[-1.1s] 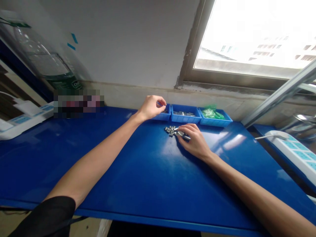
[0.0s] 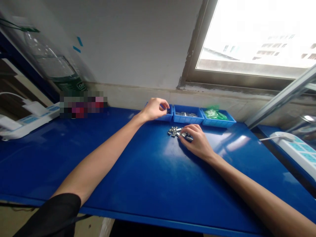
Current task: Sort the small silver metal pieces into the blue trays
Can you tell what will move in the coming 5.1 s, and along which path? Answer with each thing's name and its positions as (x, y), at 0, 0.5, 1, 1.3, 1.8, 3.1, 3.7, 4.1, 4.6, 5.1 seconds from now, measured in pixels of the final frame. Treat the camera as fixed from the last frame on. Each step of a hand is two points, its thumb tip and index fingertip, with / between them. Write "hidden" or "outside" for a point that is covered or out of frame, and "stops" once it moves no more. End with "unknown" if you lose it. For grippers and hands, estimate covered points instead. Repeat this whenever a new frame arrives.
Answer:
left hand: (166, 113)/(170, 110) (170, 133)/(174, 131) (168, 132)/(173, 131) (167, 130)/(173, 130) (167, 130)/(173, 129) (171, 111)/(174, 108) (170, 132)/(175, 132) (172, 126)/(173, 126) (165, 106)/(166, 104) (171, 131)/(175, 133)

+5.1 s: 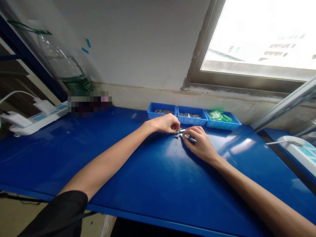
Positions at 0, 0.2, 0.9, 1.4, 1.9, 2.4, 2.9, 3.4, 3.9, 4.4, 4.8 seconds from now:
left hand: (175, 132)/(178, 133) (174, 131)/(177, 133) (167, 106)/(168, 105) (175, 129)/(181, 128) (172, 126)/(180, 124) (169, 119)/(177, 116) (174, 126)/(180, 124) (175, 129)/(177, 129) (173, 128)/(178, 128) (171, 118)/(176, 113) (175, 131)/(186, 130)

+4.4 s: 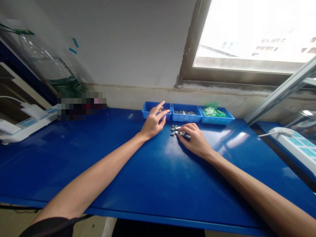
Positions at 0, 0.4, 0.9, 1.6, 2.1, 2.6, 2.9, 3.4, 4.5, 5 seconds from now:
left hand: (165, 117)/(170, 112) (170, 129)/(181, 127) (171, 128)/(175, 127) (170, 124)/(175, 123) (165, 117)/(170, 113) (171, 129)/(176, 129) (171, 127)/(177, 128) (170, 127)/(176, 124) (164, 114)/(169, 111) (167, 122)/(174, 121)

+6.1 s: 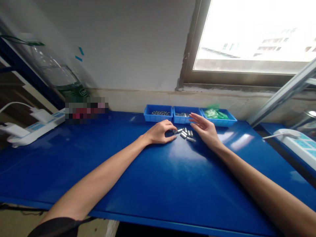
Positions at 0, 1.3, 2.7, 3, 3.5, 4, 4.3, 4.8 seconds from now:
silver metal cylinder: hidden hidden (187, 132) (189, 117) hidden hidden hidden hidden
small silver nut: hidden (175, 132) (175, 132) (176, 131) (175, 131) (174, 129) (168, 116) hidden
left hand: (176, 137)/(178, 133) (172, 125)/(175, 125) (171, 127)/(174, 126) (174, 133)/(176, 130) (175, 133)/(176, 133) (173, 131)/(176, 131) (168, 119)/(169, 117) (167, 117)/(170, 115)
right hand: (191, 124)/(191, 115) (197, 130)/(193, 128) (186, 132)/(188, 131) (191, 126)/(191, 116) (187, 129)/(186, 127) (187, 131)/(184, 131) (183, 135)/(182, 134) (181, 136)/(180, 136)

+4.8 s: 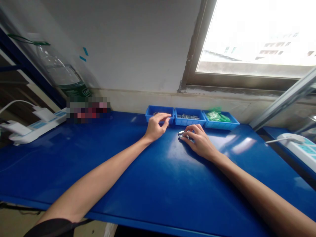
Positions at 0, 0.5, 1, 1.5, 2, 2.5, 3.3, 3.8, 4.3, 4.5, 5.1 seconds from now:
left hand: (169, 119)/(172, 117) (178, 136)/(183, 135) (177, 134)/(177, 132) (181, 130)/(176, 123) (184, 134)/(181, 124) (182, 137)/(188, 134) (180, 132)/(180, 129) (178, 127)/(179, 125) (172, 120)/(173, 114) (172, 122)/(176, 119) (175, 128)/(179, 129)
right hand: (183, 138)/(181, 138) (191, 129)/(192, 127) (193, 127)/(192, 122) (186, 134)/(183, 129) (187, 133)/(184, 128) (192, 128)/(191, 118) (190, 133)/(185, 130) (185, 139)/(180, 136) (186, 137)/(180, 135) (185, 137)/(178, 132) (188, 133)/(184, 132)

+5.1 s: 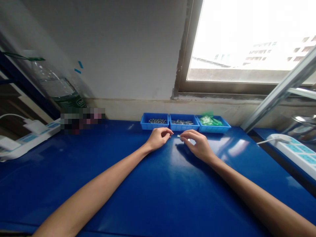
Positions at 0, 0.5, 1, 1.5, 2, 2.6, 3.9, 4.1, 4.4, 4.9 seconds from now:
silver metal cylinder: hidden hidden hidden hidden hidden hidden (181, 138) (185, 135) (185, 126) hidden
silver metal cylinder: hidden hidden hidden (178, 139) (182, 134) hidden hidden hidden hidden hidden
silver metal cylinder: (179, 136) (186, 122) hidden hidden hidden hidden hidden hidden hidden hidden
right hand: (182, 138)/(178, 138) (185, 136)/(187, 120) (180, 142)/(178, 139) (180, 141)/(177, 139) (184, 136)/(184, 133) (183, 139)/(186, 139) (182, 139)/(179, 140) (183, 136)/(185, 135) (186, 134)/(187, 125) (178, 143)/(177, 140)

